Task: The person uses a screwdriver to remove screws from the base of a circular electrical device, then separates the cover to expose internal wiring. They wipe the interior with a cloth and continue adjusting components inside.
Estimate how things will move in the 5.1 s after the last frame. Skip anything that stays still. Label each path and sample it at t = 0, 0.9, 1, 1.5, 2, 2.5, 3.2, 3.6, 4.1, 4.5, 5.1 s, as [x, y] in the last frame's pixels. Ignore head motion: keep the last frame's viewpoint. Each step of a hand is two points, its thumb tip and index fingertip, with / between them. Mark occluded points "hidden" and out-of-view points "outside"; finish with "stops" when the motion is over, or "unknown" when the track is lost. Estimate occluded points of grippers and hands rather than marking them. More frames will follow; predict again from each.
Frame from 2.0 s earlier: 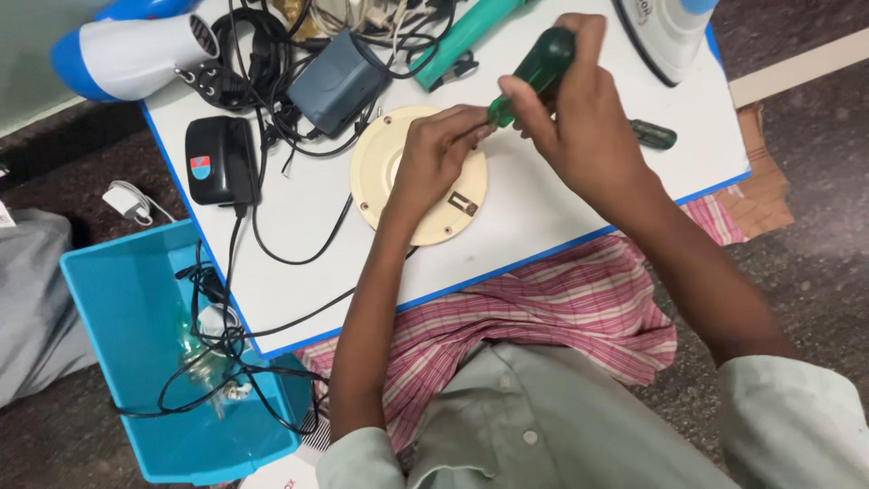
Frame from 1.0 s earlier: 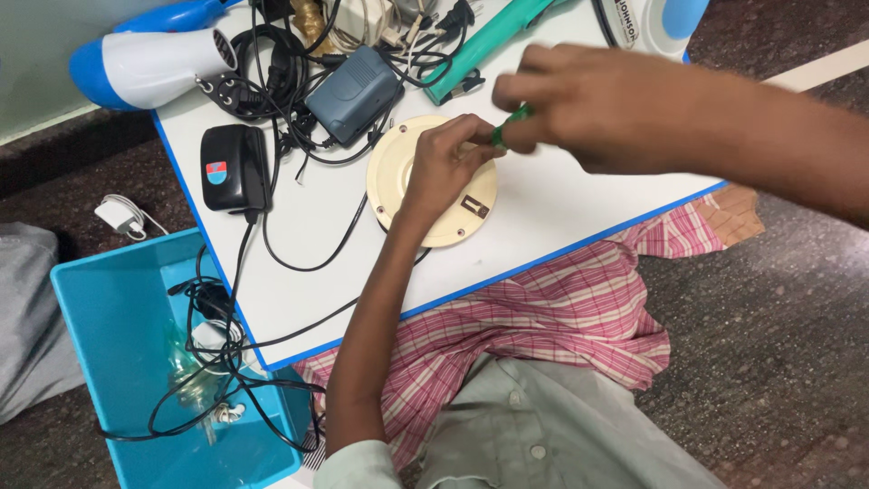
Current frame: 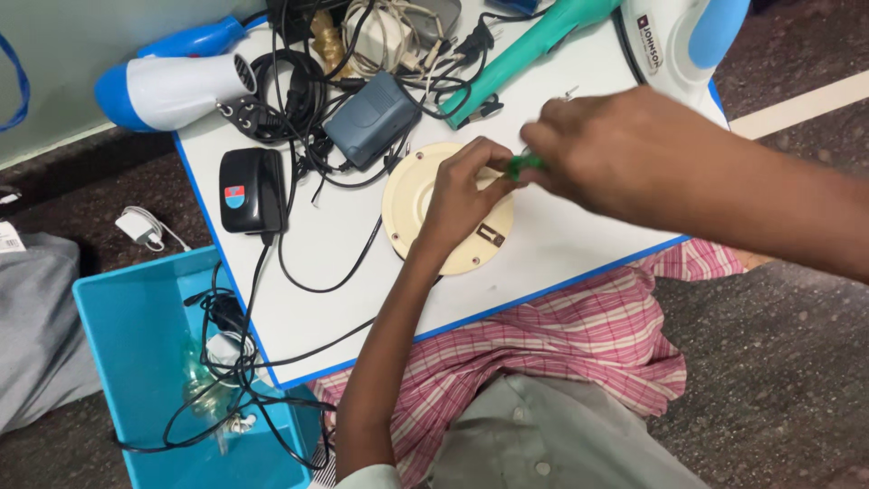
green screwdriver with yellow shaft: [521, 164] [529, 161] [530, 168] [568, 205] [575, 228] [532, 188] [563, 204] [569, 211] [577, 221] [585, 231] [606, 216]
left hand: [519, 183]/[512, 159] [510, 184]/[514, 155] [513, 186]/[517, 165] [498, 179]/[507, 161] [519, 182]/[503, 164] [531, 176]/[515, 143] [519, 173]/[517, 156] [527, 176]/[521, 142] [530, 178]/[518, 148] [529, 175]/[517, 160] [466, 193]/[415, 129]
right hand: [552, 185]/[562, 151] [562, 179]/[535, 152] [575, 189]/[535, 184] [562, 174]/[533, 148] [559, 192]/[531, 142] [551, 175]/[560, 142] [565, 210]/[532, 155] [583, 207]/[545, 206] [560, 198]/[536, 186] [541, 197]/[520, 154] [602, 220]/[595, 216]

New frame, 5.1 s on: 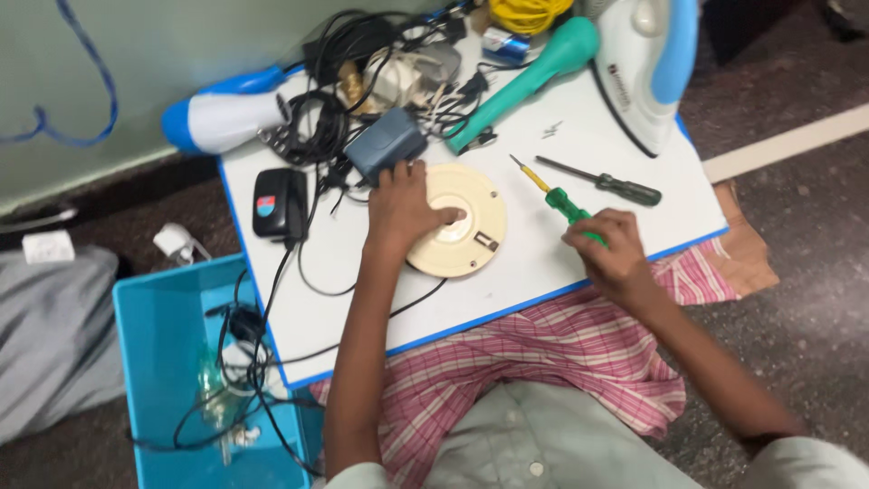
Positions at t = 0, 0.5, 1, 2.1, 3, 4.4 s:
green screwdriver with yellow shaft: [562, 204] [512, 200] [520, 216] stops
round cream plastic cover: [452, 220] [458, 222] [466, 217] hidden [425, 212] [450, 226]
round red extension reel housing: hidden hidden [426, 259] [467, 229] [377, 203] hidden
left hand: [460, 218]/[420, 164] [464, 210]/[417, 175] [476, 211]/[463, 173] [517, 245]/[516, 203] [402, 215]/[367, 177] [436, 229]/[399, 187]
right hand: [575, 238]/[566, 230] [523, 211]/[524, 188] [501, 168]/[472, 171] [480, 233]/[484, 219] [560, 138]/[553, 119] [549, 150]/[556, 115]

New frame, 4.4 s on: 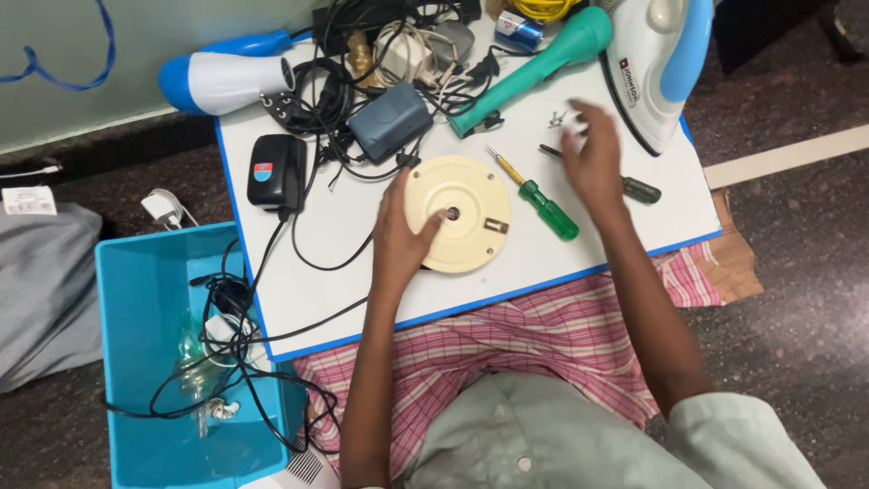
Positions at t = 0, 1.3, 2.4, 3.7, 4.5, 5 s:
round cream plastic cover: [454, 213] [462, 207] [466, 156] [564, 151] [580, 173] [594, 180]
grey cable spool with wiring: hidden [451, 251] [454, 231] [437, 229] [422, 243] [434, 238]
left hand: [439, 215]/[403, 171] [444, 293]/[400, 203] [440, 296]/[409, 210] [403, 215]/[394, 202] [385, 221]/[379, 206] [391, 230]/[384, 217]
right hand: [558, 137]/[567, 101] [443, 235]/[428, 182] [468, 137]/[455, 112] [613, 153]/[612, 131] [627, 179]/[622, 157] [639, 188]/[640, 165]

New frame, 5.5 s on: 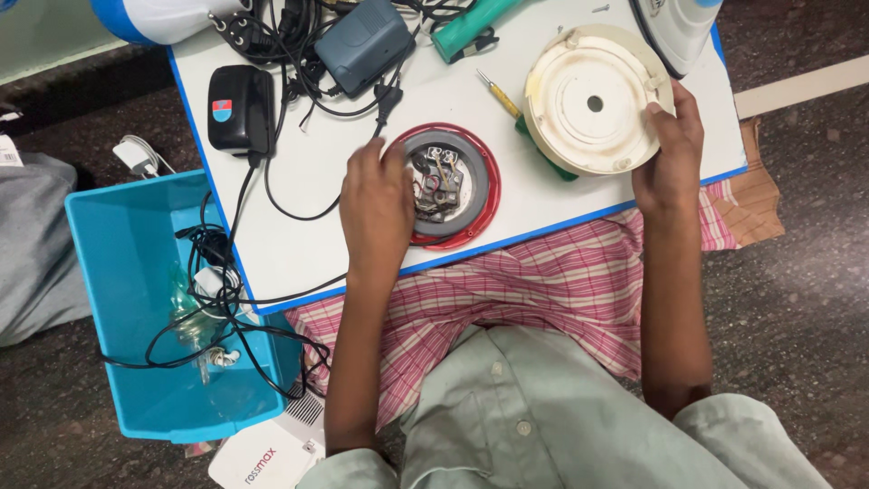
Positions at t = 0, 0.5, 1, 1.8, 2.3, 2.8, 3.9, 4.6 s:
round cream plastic cover: [596, 102] [597, 103] [579, 104] [587, 90] [542, 89] [536, 93] stops
left hand: [406, 170]/[396, 147] [433, 183]/[434, 168] [377, 227]/[404, 204] [318, 251]/[277, 196] [446, 257]/[384, 178] [451, 260]/[389, 183] [452, 253]/[388, 181] [451, 252]/[390, 181]
right hand: [654, 107]/[659, 77] [652, 109]/[656, 80] [632, 105]/[644, 71] [643, 94]/[661, 53] [595, 100]/[624, 62] [470, 256]/[487, 192] [474, 164]/[473, 102] [444, 220]/[427, 210]

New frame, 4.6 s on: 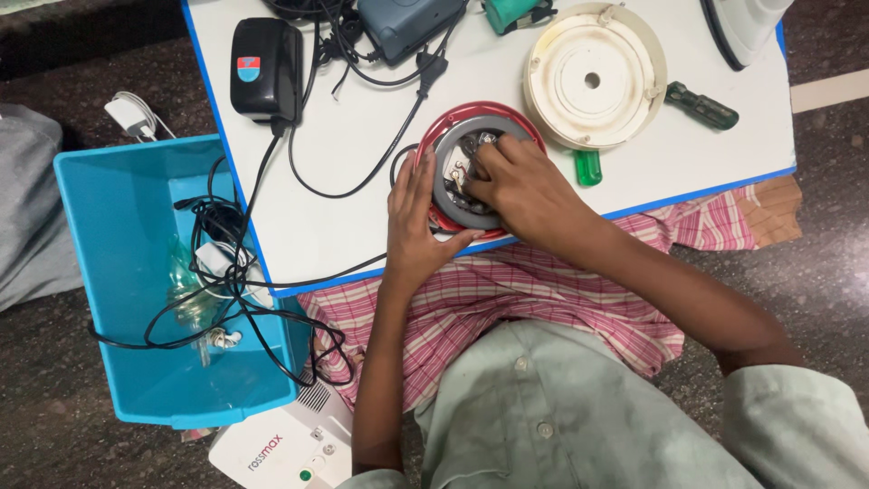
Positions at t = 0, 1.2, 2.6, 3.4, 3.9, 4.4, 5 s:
right hand: [487, 200]/[469, 188] [511, 225]/[487, 214] [500, 193]/[487, 124] [488, 211]/[449, 148] [493, 215]/[480, 202] [476, 207]/[463, 184] [508, 174]/[494, 172]

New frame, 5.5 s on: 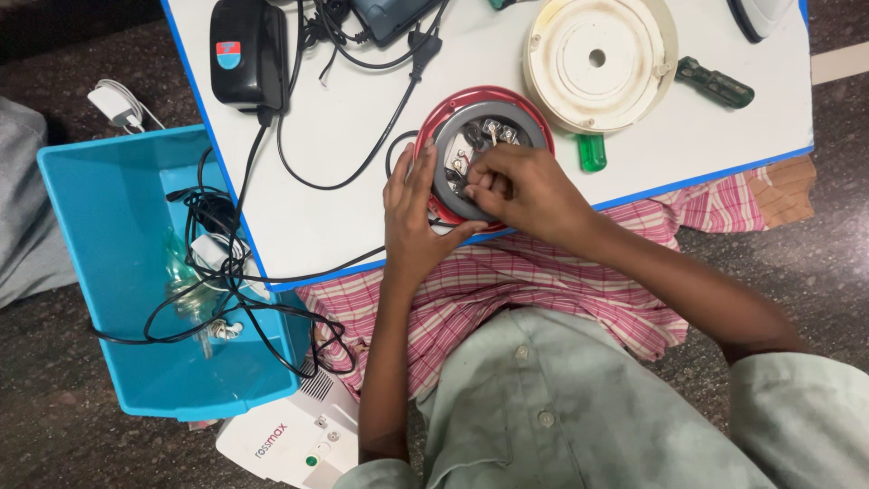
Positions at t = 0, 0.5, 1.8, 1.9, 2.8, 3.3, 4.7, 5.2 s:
right hand: [475, 192]/[473, 180] [485, 198]/[479, 186] [489, 194]/[486, 181] [488, 194]/[487, 181] [488, 193]/[488, 184] [489, 201]/[485, 188] [478, 201]/[466, 187] [472, 233]/[459, 178]

